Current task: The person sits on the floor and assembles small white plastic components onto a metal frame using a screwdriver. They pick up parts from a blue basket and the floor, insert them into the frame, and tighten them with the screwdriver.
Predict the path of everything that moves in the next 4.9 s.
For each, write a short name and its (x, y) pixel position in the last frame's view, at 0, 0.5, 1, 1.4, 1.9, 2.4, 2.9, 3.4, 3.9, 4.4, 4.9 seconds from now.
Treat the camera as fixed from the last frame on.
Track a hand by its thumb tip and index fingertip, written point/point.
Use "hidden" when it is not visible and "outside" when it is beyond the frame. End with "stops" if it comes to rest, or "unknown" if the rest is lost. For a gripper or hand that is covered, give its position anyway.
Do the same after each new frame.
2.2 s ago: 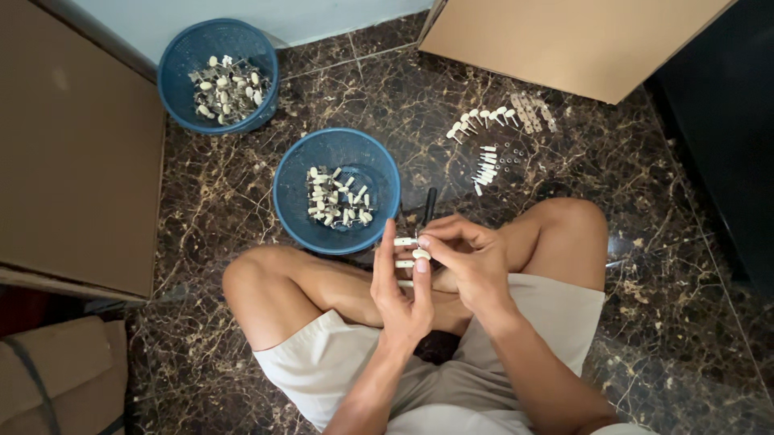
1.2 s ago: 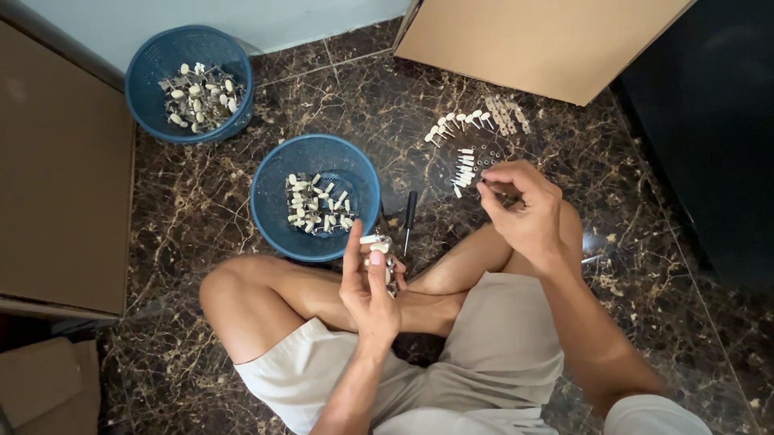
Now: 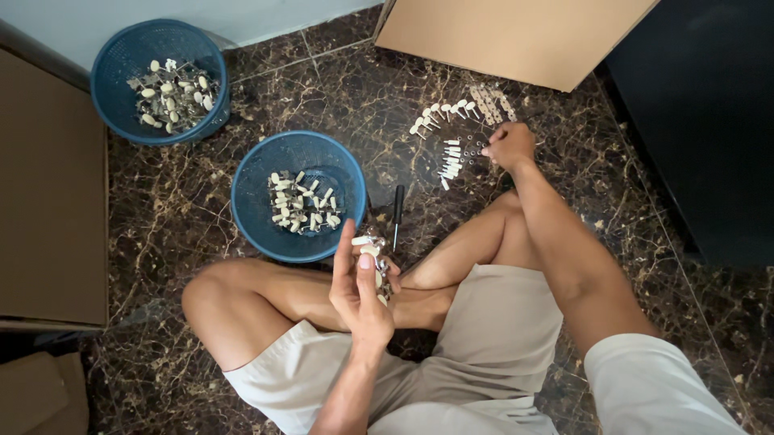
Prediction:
metal guitar tuner frame with white knobs: (380, 269) (389, 280) (398, 306) (414, 327) (430, 324) (419, 319) (411, 317) (394, 283) (376, 274) stops
black-handled screwdriver: (397, 214) (397, 214) (397, 214) (397, 214) (397, 214) (397, 214) (397, 214) (394, 217) (392, 217) (396, 295) (391, 297)
white plastic tuner roller: (360, 240) hidden hidden hidden (418, 222) (437, 193) (444, 190) (436, 195) stops
left hand: (362, 260)/(349, 229) (360, 259)/(385, 226) (382, 275)/(410, 284) (404, 296)/(432, 305) (419, 299)/(452, 283) (406, 291)/(431, 289) (396, 290)/(419, 296) (372, 263)/(393, 262) (346, 252)/(379, 236) (347, 257)/(374, 227) (347, 257)/(372, 226)
right hand: (486, 148)/(490, 142) (461, 152)/(460, 146) (419, 278)/(405, 278) (435, 293)/(424, 299) (425, 230)/(420, 232) (441, 191)/(442, 189) (444, 188)/(452, 185) (389, 208)/(407, 204) (442, 185)/(464, 150) (466, 242)/(510, 204) (468, 251)/(509, 221)

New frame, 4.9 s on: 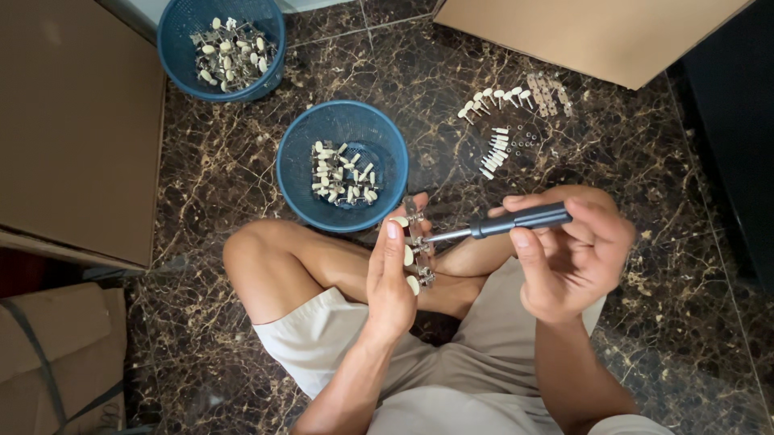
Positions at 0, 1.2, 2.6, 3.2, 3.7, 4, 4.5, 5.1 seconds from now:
metal guitar tuner frame with white knobs: (420, 245) (414, 244) (439, 243) (432, 247) stops
black-handled screwdriver: (498, 225) (494, 236) (529, 230) (514, 231) (503, 234) (501, 246) (508, 261) (492, 275)
left hand: (390, 224)/(416, 197) (386, 221)/(415, 198) (416, 227)/(435, 200) (404, 229)/(432, 207) (398, 226)/(435, 207) (402, 227)/(441, 207) stops
right hand: (520, 230)/(572, 202) (514, 245)/(556, 213) (605, 197)/(564, 212) (577, 225)/(542, 192) (538, 232)/(548, 213) (518, 253)/(540, 226) (521, 249)/(573, 228) (531, 243)/(535, 213)

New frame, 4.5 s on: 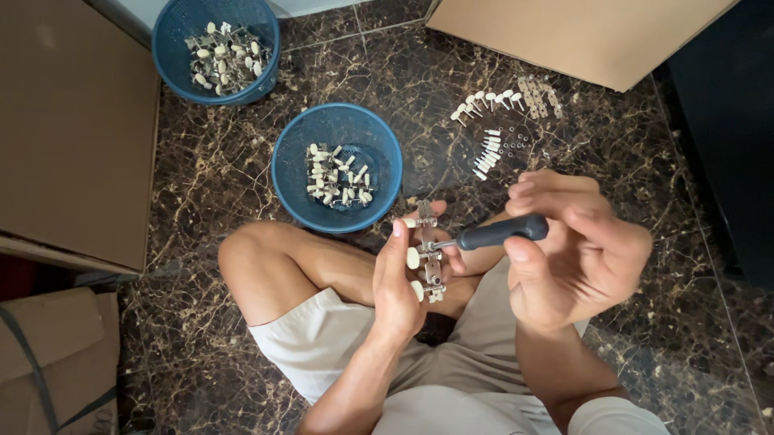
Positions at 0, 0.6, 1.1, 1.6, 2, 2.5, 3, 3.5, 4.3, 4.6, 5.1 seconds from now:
black-handled screwdriver: (490, 234) (479, 232) (478, 231) (477, 228) (477, 233) (477, 231) (476, 232) (478, 236) (476, 234) stops
right hand: (511, 242)/(560, 220) (520, 237)/(523, 207) (512, 246)/(526, 211) (505, 232)/(520, 201) (511, 243)/(523, 215) (496, 235)/(517, 203) (488, 238)/(522, 212) (502, 246)/(521, 216) (508, 241)/(513, 211) (515, 232)/(527, 210) (509, 231)/(517, 205)

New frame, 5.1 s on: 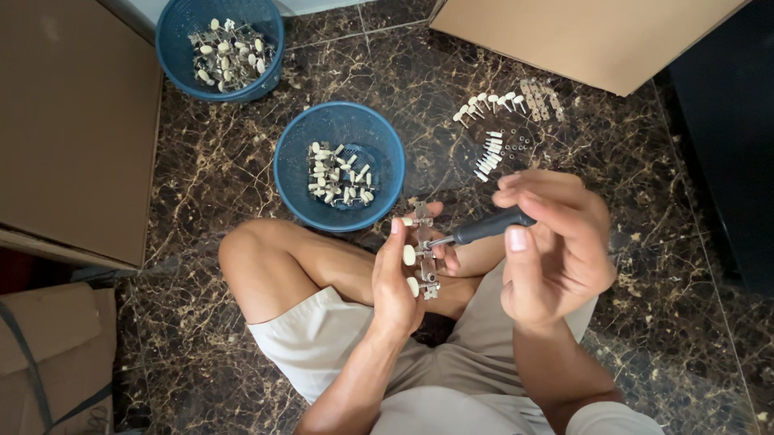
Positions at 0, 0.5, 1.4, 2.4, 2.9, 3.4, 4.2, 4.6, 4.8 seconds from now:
right hand: (516, 230)/(524, 203) (524, 231)/(535, 210) (501, 231)/(520, 211) (508, 234)/(518, 206) (508, 232)/(521, 211) (513, 231)/(518, 204) (494, 226)/(532, 212) stops

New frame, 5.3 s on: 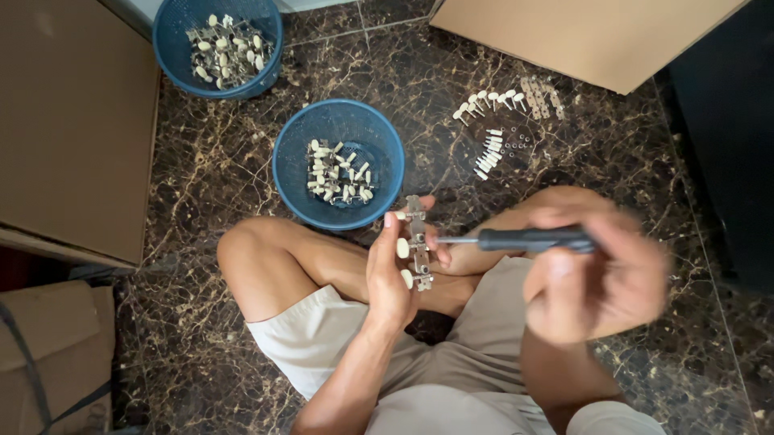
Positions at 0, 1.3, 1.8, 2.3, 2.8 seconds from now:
metal guitar tuner frame with white knobs: (417, 243) (414, 233) (413, 233) (412, 223) (409, 237)
black-handled screwdriver: (518, 239) (430, 179) stops
left hand: (388, 216)/(431, 202) (382, 214)/(419, 188) (405, 227)/(417, 195) (401, 219)/(412, 205) (394, 215)/(413, 212)
right hand: (559, 242)/(585, 209) (437, 231)/(442, 221) (417, 234)/(418, 228) (425, 223)/(427, 222) (531, 136)/(532, 135)

